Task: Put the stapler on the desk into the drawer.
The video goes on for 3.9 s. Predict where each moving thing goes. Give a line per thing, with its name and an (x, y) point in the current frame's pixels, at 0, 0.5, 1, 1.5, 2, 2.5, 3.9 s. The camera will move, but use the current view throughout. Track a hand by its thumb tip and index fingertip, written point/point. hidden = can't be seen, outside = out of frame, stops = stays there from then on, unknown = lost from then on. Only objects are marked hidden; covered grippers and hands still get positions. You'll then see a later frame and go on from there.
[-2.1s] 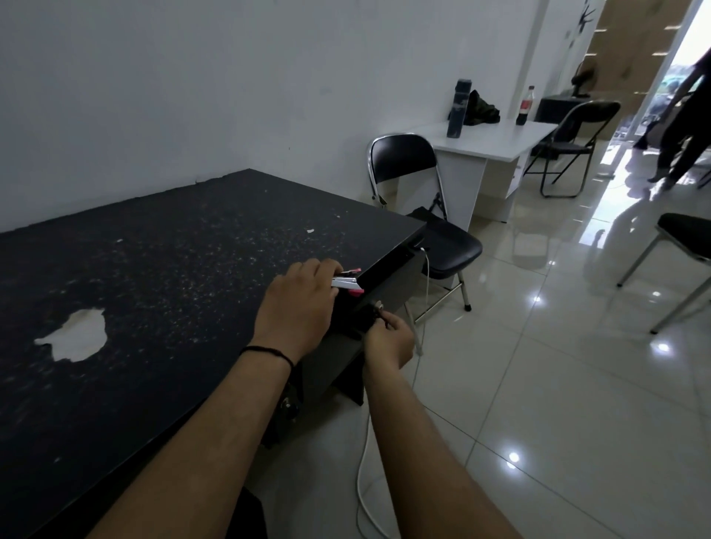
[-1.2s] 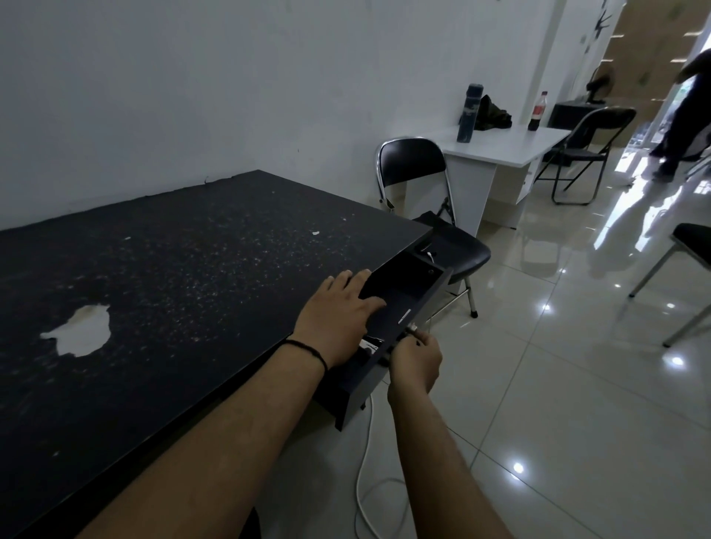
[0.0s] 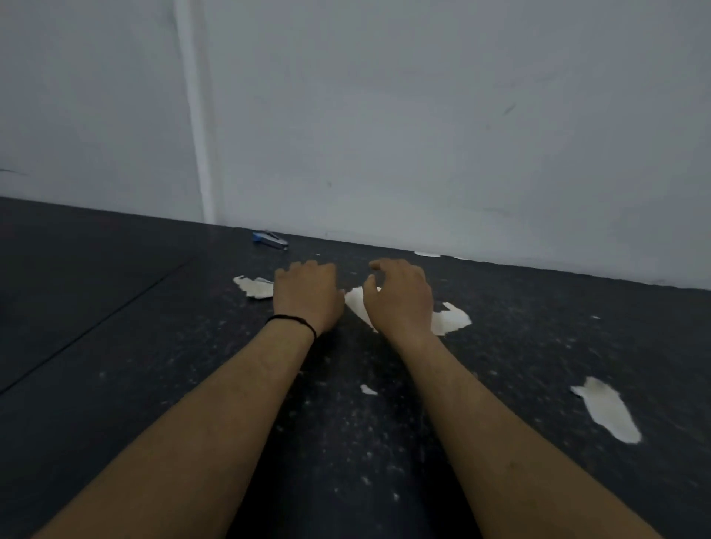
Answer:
blue and silver stapler: (270, 240) (279, 245) (287, 249) (293, 252) (309, 257) (461, 304) hidden
left hand: (341, 289)/(328, 275) (279, 251)/(278, 238) (280, 250)/(283, 242) (286, 253)/(289, 249) (302, 261)/(306, 257) (445, 301)/(459, 290) outside
right hand: (373, 275)/(374, 263) (316, 257)/(320, 255) (315, 260)/(321, 265) (308, 259)/(321, 251) (310, 259)/(315, 259) (461, 311)/(463, 302) outside

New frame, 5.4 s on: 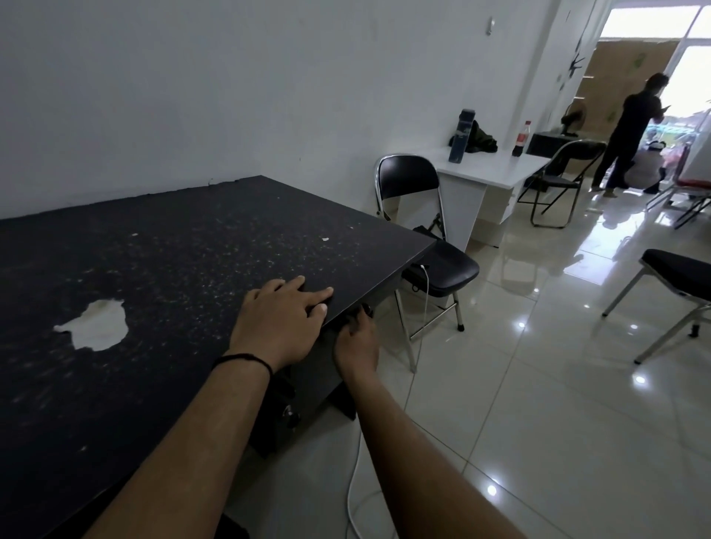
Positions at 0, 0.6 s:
right hand: (347, 327)/(352, 302) (367, 320)/(380, 294)

